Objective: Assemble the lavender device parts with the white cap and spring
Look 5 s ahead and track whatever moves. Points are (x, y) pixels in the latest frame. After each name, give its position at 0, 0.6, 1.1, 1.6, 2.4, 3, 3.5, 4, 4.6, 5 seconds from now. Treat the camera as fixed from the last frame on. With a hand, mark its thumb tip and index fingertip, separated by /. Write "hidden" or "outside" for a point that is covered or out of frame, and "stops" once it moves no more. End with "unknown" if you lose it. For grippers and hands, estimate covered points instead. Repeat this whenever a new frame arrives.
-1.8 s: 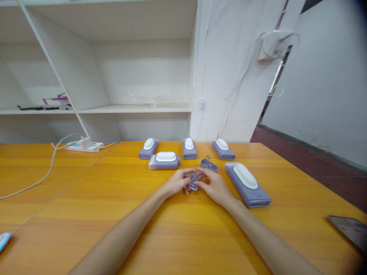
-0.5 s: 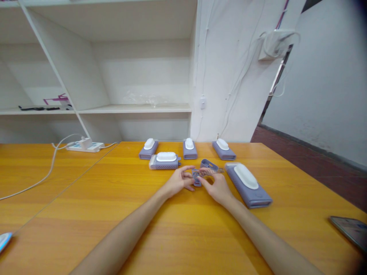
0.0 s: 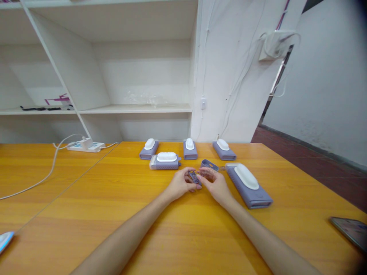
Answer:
lavender plate with metal spring: (196, 178) (196, 177) (196, 174) (196, 177) (197, 175) (198, 176) (197, 176) (197, 182) (218, 157) (215, 156)
left hand: (201, 188)/(197, 171) (192, 172)/(190, 170) (191, 170)/(189, 170) (193, 170)/(190, 172) (193, 169)/(191, 172) (196, 171)/(193, 175) (193, 170)/(192, 169) (189, 170)/(193, 170) (194, 176)/(198, 173) (197, 180)/(200, 166)
right hand: (199, 176)/(199, 171) (194, 182)/(195, 173) (197, 178)/(197, 172) (197, 179)/(198, 174) (197, 178)/(199, 173) (199, 176)/(200, 168) (196, 179)/(197, 171) (207, 172)/(204, 165) (214, 167)/(210, 163) (208, 169)/(206, 169)

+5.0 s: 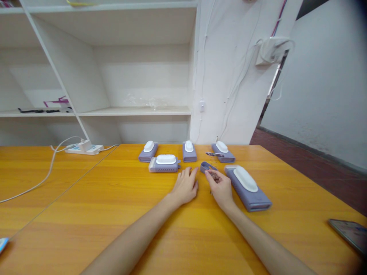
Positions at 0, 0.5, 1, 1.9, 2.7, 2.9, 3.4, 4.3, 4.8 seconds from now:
lavender plate with metal spring: (214, 158) (224, 157) (231, 167) (224, 182) (228, 182) (228, 181) (225, 181) (219, 182) (222, 179)
lavender hollow end cap: (208, 167) (202, 174) (203, 173) (194, 178) (190, 175) (191, 177) stops
left hand: (196, 182)/(199, 168) (201, 182)/(198, 178) (201, 179)/(205, 169) (199, 187)/(199, 172) (187, 169)/(190, 166) (187, 168)/(190, 169) (189, 171)/(192, 167) (192, 174)/(195, 171) (190, 171)/(191, 171)
right hand: (207, 172)/(206, 171) (209, 170)/(211, 165) (208, 170)/(209, 166) (200, 176)/(201, 175) (201, 178)/(199, 175) (201, 178)/(199, 175) (199, 179)/(198, 176) (196, 181)/(196, 180) (197, 178)/(197, 173)

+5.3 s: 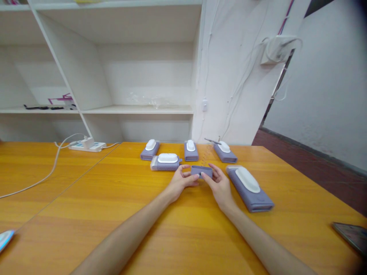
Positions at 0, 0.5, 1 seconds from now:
lavender plate with metal spring: (210, 149) (197, 153) (196, 166)
lavender hollow end cap: (201, 172) (213, 172) (216, 175)
left hand: (197, 175)/(192, 168) (199, 182)/(194, 178) (180, 173)/(171, 154)
right hand: (204, 174)/(207, 165) (219, 167)/(217, 165) (221, 168)/(217, 167)

